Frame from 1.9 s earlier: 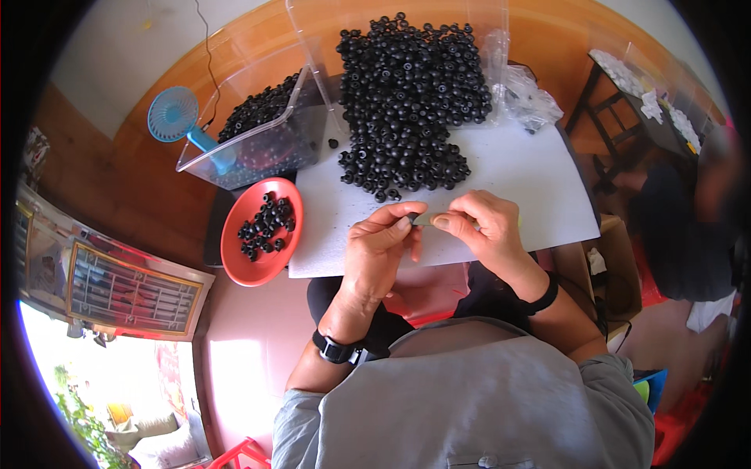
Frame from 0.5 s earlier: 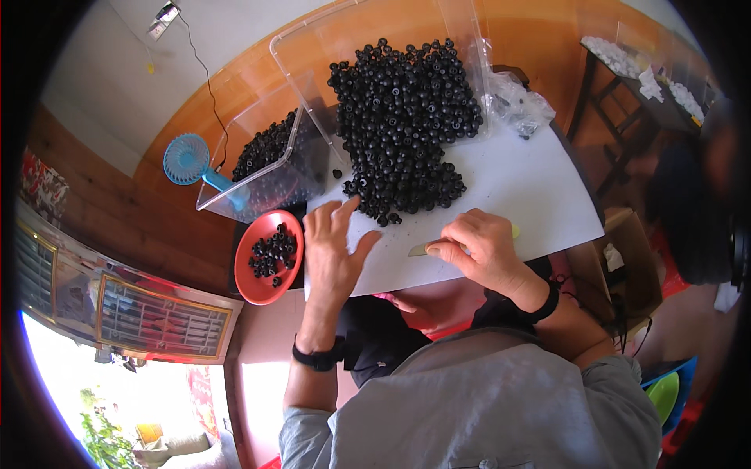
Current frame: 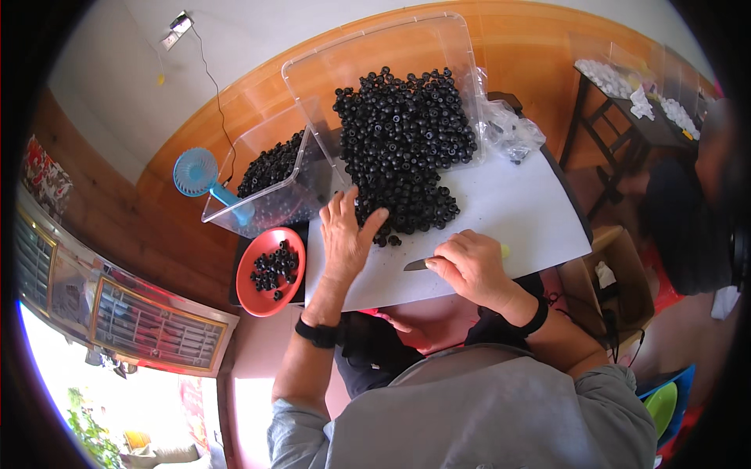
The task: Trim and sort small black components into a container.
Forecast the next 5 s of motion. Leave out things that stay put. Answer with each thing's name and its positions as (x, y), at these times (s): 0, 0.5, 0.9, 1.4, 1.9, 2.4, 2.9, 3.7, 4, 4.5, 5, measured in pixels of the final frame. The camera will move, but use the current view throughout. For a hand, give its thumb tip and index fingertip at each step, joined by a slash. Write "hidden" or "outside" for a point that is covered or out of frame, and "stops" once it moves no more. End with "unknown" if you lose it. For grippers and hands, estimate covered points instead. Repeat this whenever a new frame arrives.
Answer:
small knife with yellow-green handle: (422, 264) (420, 267) (420, 268) (421, 268) (421, 268) (422, 264) (442, 260) (412, 259) (409, 260) (409, 271) (410, 262)
small black round component: hidden hidden hidden (346, 262) (347, 257) (343, 271) (392, 264) (399, 268) stops
left hand: (386, 215)/(354, 188) (373, 199)/(343, 184) (374, 242)/(365, 220) (346, 277)/(340, 256) (343, 267)/(346, 250) (341, 279)/(341, 263) (390, 270)/(396, 254) (393, 271)/(400, 251) (396, 273)/(403, 253) stops

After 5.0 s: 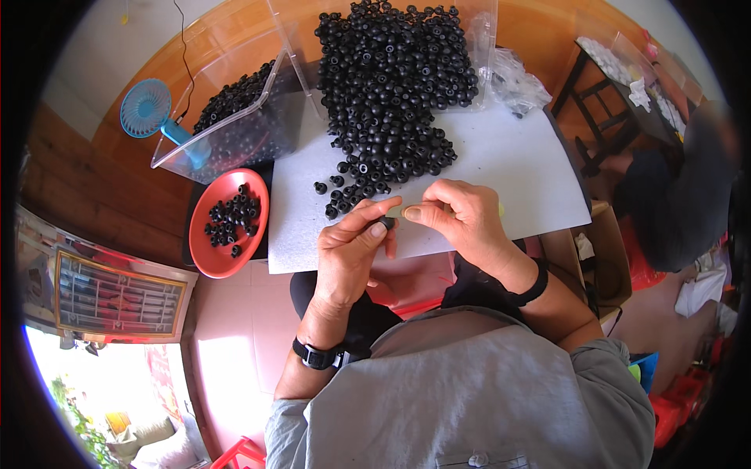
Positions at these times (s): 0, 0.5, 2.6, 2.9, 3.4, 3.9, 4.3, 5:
small knife with yellow-green handle: (399, 211) (398, 212) (393, 215) (399, 217) (396, 222) (388, 230) (397, 222) (398, 222)
small black round component: (387, 223) (386, 223) (366, 229) (214, 211) hidden hidden hidden hidden
small black round component: (331, 212) (331, 212) (331, 212) (331, 212) (325, 211) (315, 228) (313, 230) (308, 223)
left hand: (384, 227)/(394, 201) (383, 227)/(393, 202) (359, 233)/(360, 197) (216, 218)/(214, 199) (326, 220)/(319, 209) (310, 236)/(313, 226) (311, 238)/(310, 218) (306, 229)/(305, 220)
right hand: (406, 213)/(433, 210) (406, 216)/(432, 210) (406, 212)/(427, 211) (407, 220)/(434, 217) (407, 223)/(433, 223) (397, 232)/(421, 228) (408, 222)/(431, 219) (407, 223)/(434, 220)

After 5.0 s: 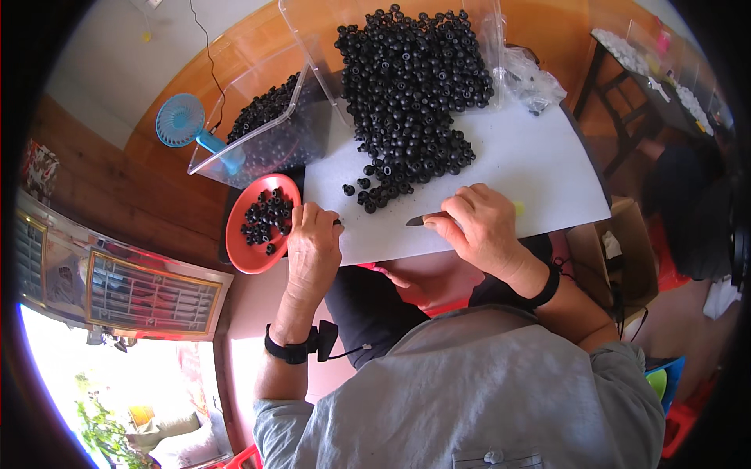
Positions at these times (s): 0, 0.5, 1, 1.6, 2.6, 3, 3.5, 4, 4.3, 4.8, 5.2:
small knife with yellow-green handle: (420, 220) (439, 192) (432, 207) (431, 212) (434, 216) (438, 219) (407, 222) (409, 224) (433, 206) (428, 211) (428, 214)
small black round component: (337, 223) (406, 215) (416, 215) (416, 217) hidden hidden hidden hidden hidden hidden hidden
small black round component: (349, 189) (349, 189) (349, 189) (349, 189) (349, 189) (349, 189) (347, 216) (390, 224) (415, 218) stops
left hand: (335, 229)/(334, 220) (399, 214)/(412, 200) (413, 219)/(424, 198) (410, 219)/(421, 203) (260, 221)/(260, 206) (345, 203)/(344, 190) (326, 220)/(324, 213) (369, 233)/(376, 219) (405, 225)/(414, 209) (409, 223)/(416, 200) (410, 225)/(419, 205)
right hand: (429, 221)/(454, 218) (446, 194)/(467, 198) (441, 205)/(465, 204) (439, 214)/(464, 210) (441, 218)/(463, 213) (444, 219)/(465, 215) (414, 227)/(439, 220) (420, 225)/(445, 220) (443, 203)/(462, 205) (434, 211)/(458, 209) (434, 217)/(460, 214)

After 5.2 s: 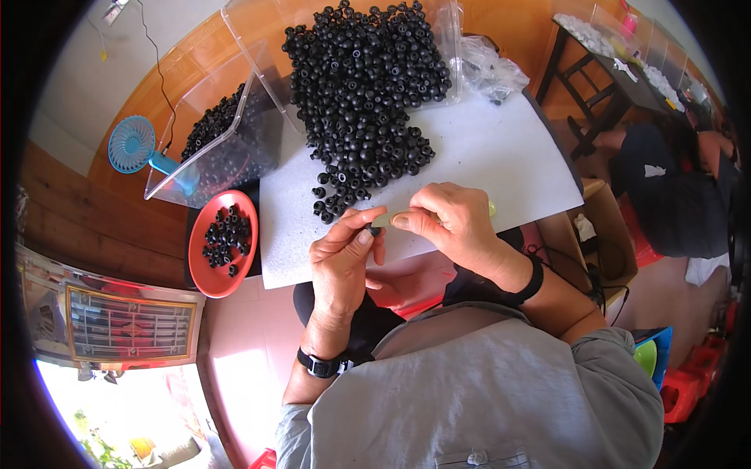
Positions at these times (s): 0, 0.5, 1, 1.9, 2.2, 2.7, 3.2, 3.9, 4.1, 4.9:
small knife with yellow-green handle: (388, 219) (390, 216) (389, 221) (389, 242) (390, 242) (391, 241) (435, 203) (398, 211) (394, 211) (391, 219)
small black round component: hidden hidden hidden (327, 218) (328, 215) (332, 221) (338, 224) (372, 223) stops
left hand: (371, 232)/(379, 210) (367, 234)/(376, 210) (368, 232)/(377, 211) (273, 245)/(267, 233) (330, 224)/(322, 214) (324, 230)/(329, 216) (339, 232)/(334, 220) (365, 226)/(373, 207) (369, 228)/(376, 205) (370, 230)/(378, 211)
right hand: (395, 221)/(423, 216) (396, 220)/(424, 213) (397, 224)/(425, 216) (401, 240)/(423, 231) (400, 241)/(422, 232) (403, 238)/(425, 231) (454, 205)/(446, 198) (408, 210)/(425, 208) (406, 209)/(424, 207) (402, 219)/(421, 218)

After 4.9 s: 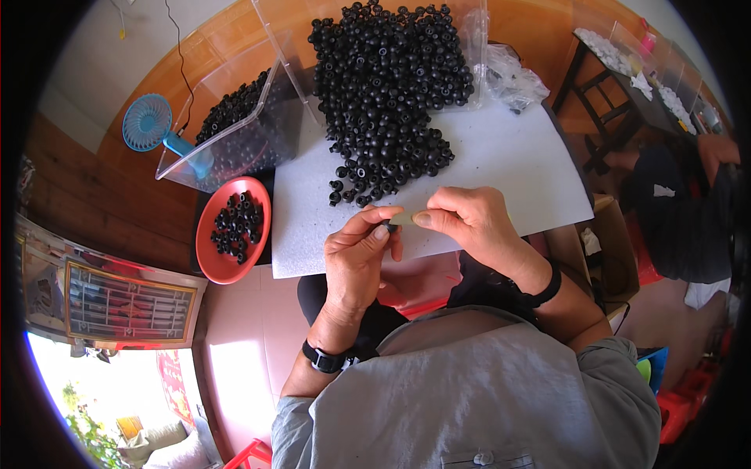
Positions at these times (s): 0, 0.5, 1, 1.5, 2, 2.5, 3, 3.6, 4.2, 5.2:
small black round component: (390, 225) (391, 226) (370, 226) hidden hidden hidden hidden hidden hidden hidden
small black round component: hidden (335, 198) (335, 198) (335, 198) (335, 200) (368, 220) (397, 226) stops
left hand: (385, 227)/(395, 209) (386, 229)/(397, 209) (365, 231)/(372, 211) (302, 221)/(299, 207) (335, 208)/(333, 196) (364, 221)/(371, 205) (390, 225)/(400, 206) stops

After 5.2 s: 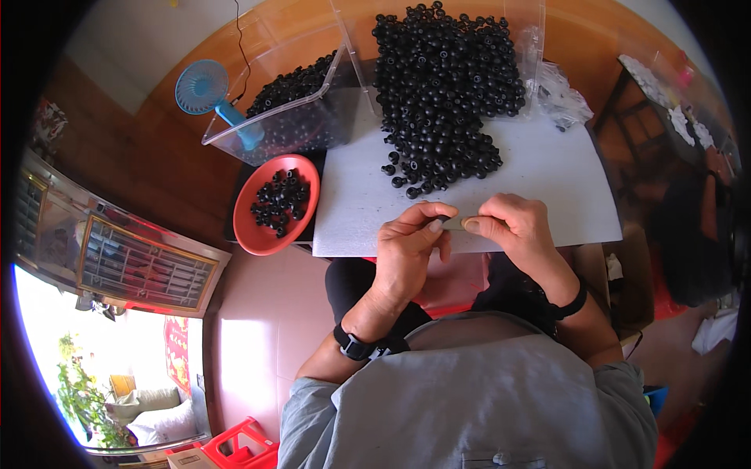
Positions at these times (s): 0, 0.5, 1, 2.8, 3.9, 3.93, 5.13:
left hand: (436, 220)/(447, 207) (276, 199)/(274, 183) unknown

